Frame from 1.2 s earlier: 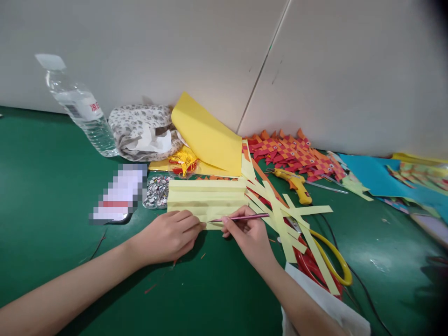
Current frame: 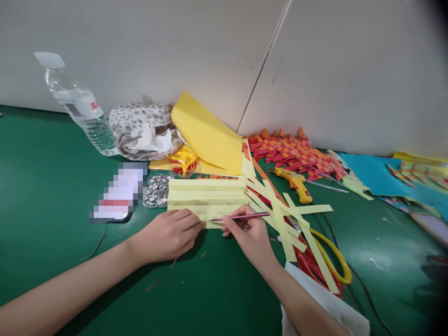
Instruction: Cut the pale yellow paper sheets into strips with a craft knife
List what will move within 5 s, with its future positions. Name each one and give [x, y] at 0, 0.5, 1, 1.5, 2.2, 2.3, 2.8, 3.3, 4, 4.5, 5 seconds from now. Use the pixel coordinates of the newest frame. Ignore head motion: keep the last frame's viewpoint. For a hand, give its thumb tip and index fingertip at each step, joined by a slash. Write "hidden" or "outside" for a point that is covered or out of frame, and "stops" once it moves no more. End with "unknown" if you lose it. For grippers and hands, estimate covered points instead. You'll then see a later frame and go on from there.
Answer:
purple craft knife: [240, 217] [249, 215] [259, 204] [249, 208] [230, 223] [229, 223] [228, 223] [234, 222] [247, 199] [233, 225] [229, 225]
left hand: [202, 237]/[209, 230] [201, 237]/[209, 230] [194, 225]/[200, 225] [203, 228]/[202, 229] [200, 234]/[196, 234] [201, 234]/[197, 234] [200, 236]/[199, 236] [201, 236]/[199, 236] [202, 240]/[202, 237] [202, 239]/[203, 237] [200, 235]/[203, 237]
right hand: [228, 219]/[237, 224] [236, 216]/[245, 223] [258, 204]/[256, 207] [254, 210]/[252, 209] [235, 226]/[236, 226] [234, 225]/[236, 226] [232, 226]/[234, 227] [239, 225]/[241, 225] [256, 206]/[252, 218] [237, 221]/[254, 238] [230, 222]/[249, 238]

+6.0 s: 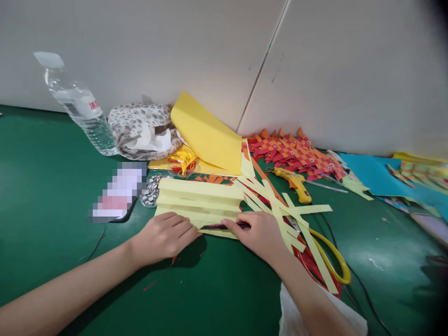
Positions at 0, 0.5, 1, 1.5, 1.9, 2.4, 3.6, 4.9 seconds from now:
purple craft knife: [227, 226] [234, 228] [238, 218] [232, 228] [225, 232] [230, 232] [242, 230] [228, 237]
pleated pale yellow paper sheet: [199, 206] [199, 207] [197, 207] [195, 212] [195, 211] [193, 212] [194, 212] [190, 214]
right hand: [228, 222]/[246, 239] [236, 224]/[258, 241] [247, 217]/[253, 225] [238, 229]/[245, 234] [231, 233]/[239, 238] [238, 234]/[246, 239] [247, 230]/[258, 236] [233, 240]/[242, 244]

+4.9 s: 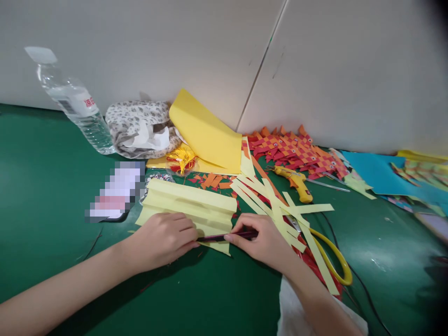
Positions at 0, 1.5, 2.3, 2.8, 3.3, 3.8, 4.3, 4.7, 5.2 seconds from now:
purple craft knife: [227, 237] [231, 242] [234, 237] [233, 245] [239, 246] [231, 236] [228, 243] [235, 246] [241, 249]
left hand: [202, 244]/[196, 245] [201, 243]/[192, 246] [202, 244]/[192, 247] [201, 244]/[191, 247] [201, 244]/[192, 246] [192, 248]/[187, 250] [199, 246]/[190, 247] stops
right hand: [231, 240]/[240, 244] [238, 246]/[249, 251] [241, 239]/[254, 246] [240, 251]/[254, 253] [245, 252]/[261, 254] [237, 241]/[247, 245] [235, 249]/[246, 251] [242, 253]/[256, 254] [247, 257]/[262, 257]

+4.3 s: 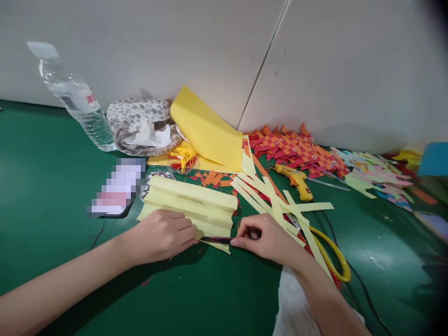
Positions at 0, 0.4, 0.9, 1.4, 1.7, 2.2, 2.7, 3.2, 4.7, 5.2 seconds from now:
purple craft knife: [229, 240] [235, 243] [241, 246] [247, 246] [248, 239] [245, 248] [240, 246] [245, 251] [252, 252] [249, 247]
left hand: [200, 242]/[191, 243] [200, 242]/[189, 243] [200, 242]/[190, 243] [201, 241]/[190, 244] [206, 249]/[201, 246] [211, 258]/[209, 260] [212, 259]/[211, 257] stops
right hand: [235, 246]/[247, 248] [242, 250]/[256, 250] [247, 254]/[262, 253] [255, 252]/[270, 252] [255, 244]/[268, 245] [253, 253]/[266, 252] [248, 253]/[261, 252] [254, 259]/[268, 257] [259, 260]/[275, 258] [257, 256]/[272, 252]

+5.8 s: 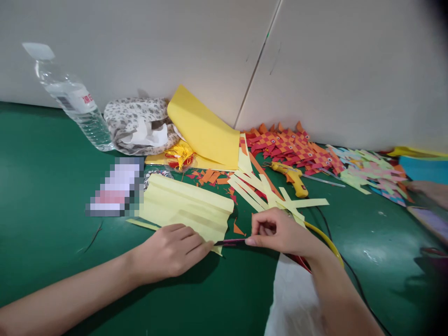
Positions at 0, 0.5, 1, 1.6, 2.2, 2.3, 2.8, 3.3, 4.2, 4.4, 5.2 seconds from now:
purple craft knife: [243, 242] [236, 240] [238, 243] [258, 204] [266, 207] [265, 207] [252, 226] [249, 228] [251, 230] [255, 230] [249, 227]
left hand: [208, 254]/[215, 250] [202, 264]/[208, 259] [204, 274]/[210, 259] [207, 275]/[220, 244] [207, 272]/[221, 243] [206, 272]/[220, 243] [206, 271]/[218, 243] stops
right hand: [252, 250]/[266, 247] [245, 248]/[260, 246] [244, 249]/[259, 246] [264, 207]/[270, 195] [254, 220]/[252, 222] [252, 222]/[254, 223] [229, 231]/[236, 236] [227, 235]/[233, 240] [230, 236]/[238, 243] [232, 236]/[239, 243] [226, 234]/[233, 238]

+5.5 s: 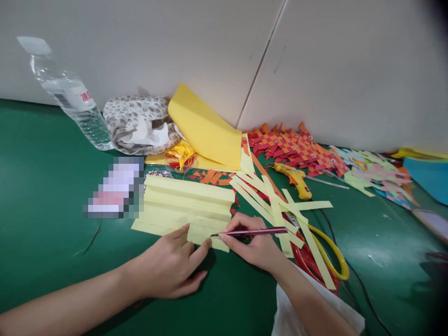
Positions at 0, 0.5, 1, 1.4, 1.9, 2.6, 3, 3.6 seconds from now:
purple craft knife: [250, 232] [248, 233] [248, 233] [250, 235] [256, 234] [265, 231] [251, 245] [250, 246]
left hand: [207, 274]/[217, 246] [207, 275]/[216, 247] [207, 275]/[216, 246] [206, 275]/[215, 246] [207, 274]/[216, 246] [209, 278]/[219, 245] [211, 283]/[220, 249] [211, 282]/[220, 252]
right hand: [226, 239]/[234, 244] [224, 240]/[231, 244] [224, 241]/[232, 245] [227, 241]/[235, 247] [232, 241]/[239, 246] [240, 237]/[247, 242] [234, 232]/[220, 229] [234, 232]/[222, 232]

